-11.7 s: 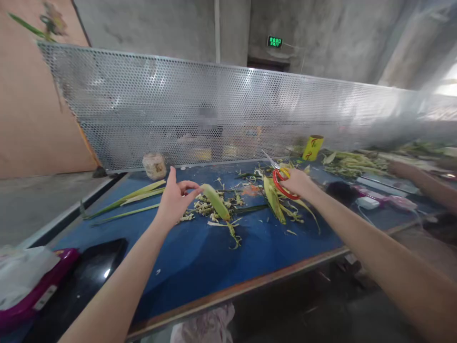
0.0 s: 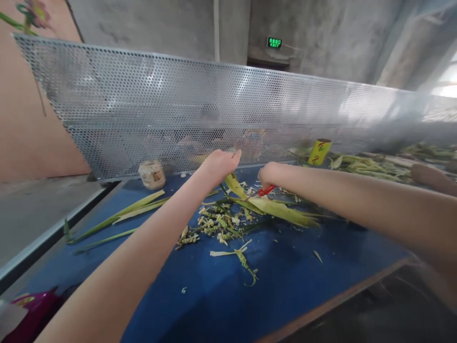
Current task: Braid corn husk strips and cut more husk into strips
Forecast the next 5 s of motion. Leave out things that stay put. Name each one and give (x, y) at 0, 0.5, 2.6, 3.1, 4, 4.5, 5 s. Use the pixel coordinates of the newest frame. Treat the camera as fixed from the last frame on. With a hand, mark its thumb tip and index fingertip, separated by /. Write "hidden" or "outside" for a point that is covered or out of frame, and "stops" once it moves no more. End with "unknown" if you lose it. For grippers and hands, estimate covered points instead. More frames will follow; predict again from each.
scissors with red and yellow handles: (264, 191) (277, 178) (307, 201) (303, 204) (348, 219) (379, 238) (344, 247)
bunch of pale corn husk leaves: (277, 210) (277, 199) hidden (259, 182) (269, 208) (279, 209) (279, 209)
broad yellow-green corn husk piece: (234, 185) (245, 178) hidden (331, 210) (300, 211) (311, 211) (309, 210)
left hand: (226, 164)/(241, 152) (241, 157)/(253, 148) unknown
right hand: (255, 187)/(260, 184) (281, 179)/(279, 179) (290, 208)/(297, 215) (283, 208)/(294, 214) (333, 207)/(340, 227) (366, 235)/(377, 251) (333, 246)/(353, 260)

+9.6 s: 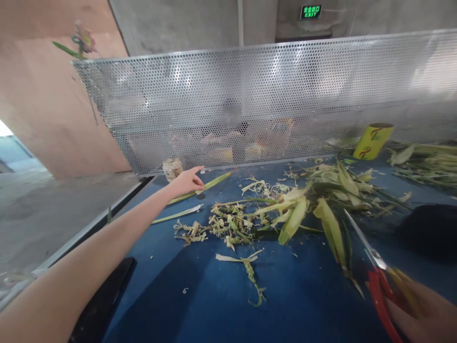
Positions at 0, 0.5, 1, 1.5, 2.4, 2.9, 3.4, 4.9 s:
scissors with red and yellow handles: hidden hidden (382, 274) (382, 269) (388, 270) (396, 271) (407, 277) hidden
bunch of pale corn husk leaves: (291, 210) (291, 210) (291, 209) (274, 189) (244, 188) (247, 183) stops
broad yellow-green corn husk piece: (331, 229) (331, 229) (331, 229) (331, 229) (331, 229) (300, 203) (297, 188) (287, 227)
short green husk strip: (213, 182) (181, 200) stops
left hand: (206, 188)/(205, 167) (191, 194)/(191, 177) (262, 194)/(267, 170) (271, 154)/(276, 134) (250, 169)/(253, 150) (283, 208)/(291, 186) (269, 183)/(278, 163) (236, 227)/(262, 221)

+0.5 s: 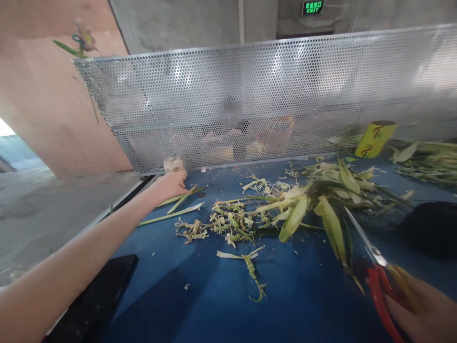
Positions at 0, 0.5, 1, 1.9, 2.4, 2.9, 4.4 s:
scissors with red and yellow handles: hidden (382, 271) (382, 266) (388, 267) (396, 267) (407, 273) hidden
bunch of pale corn husk leaves: (293, 209) (291, 208) (274, 187) (245, 187) (247, 181) stops
broad yellow-green corn husk piece: (331, 228) (331, 228) (331, 228) (331, 228) (301, 201) (297, 186) (287, 224)
left hand: (191, 192)/(192, 175) (262, 192)/(267, 168) (271, 152)/(277, 133) (250, 168)/(254, 149) (284, 206)/(292, 185) (269, 181)/(278, 161) (237, 225)/(262, 218)

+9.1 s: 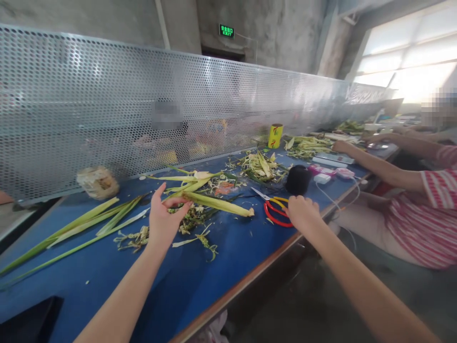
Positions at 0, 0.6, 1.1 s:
scissors with red and yellow handles: (275, 206) (273, 206) (287, 216)
left hand: (192, 201)/(166, 183) (187, 207)/(160, 195) (188, 210)/(156, 201)
right hand: (287, 208)/(292, 207) (286, 217)/(279, 214) (282, 199)/(287, 232)

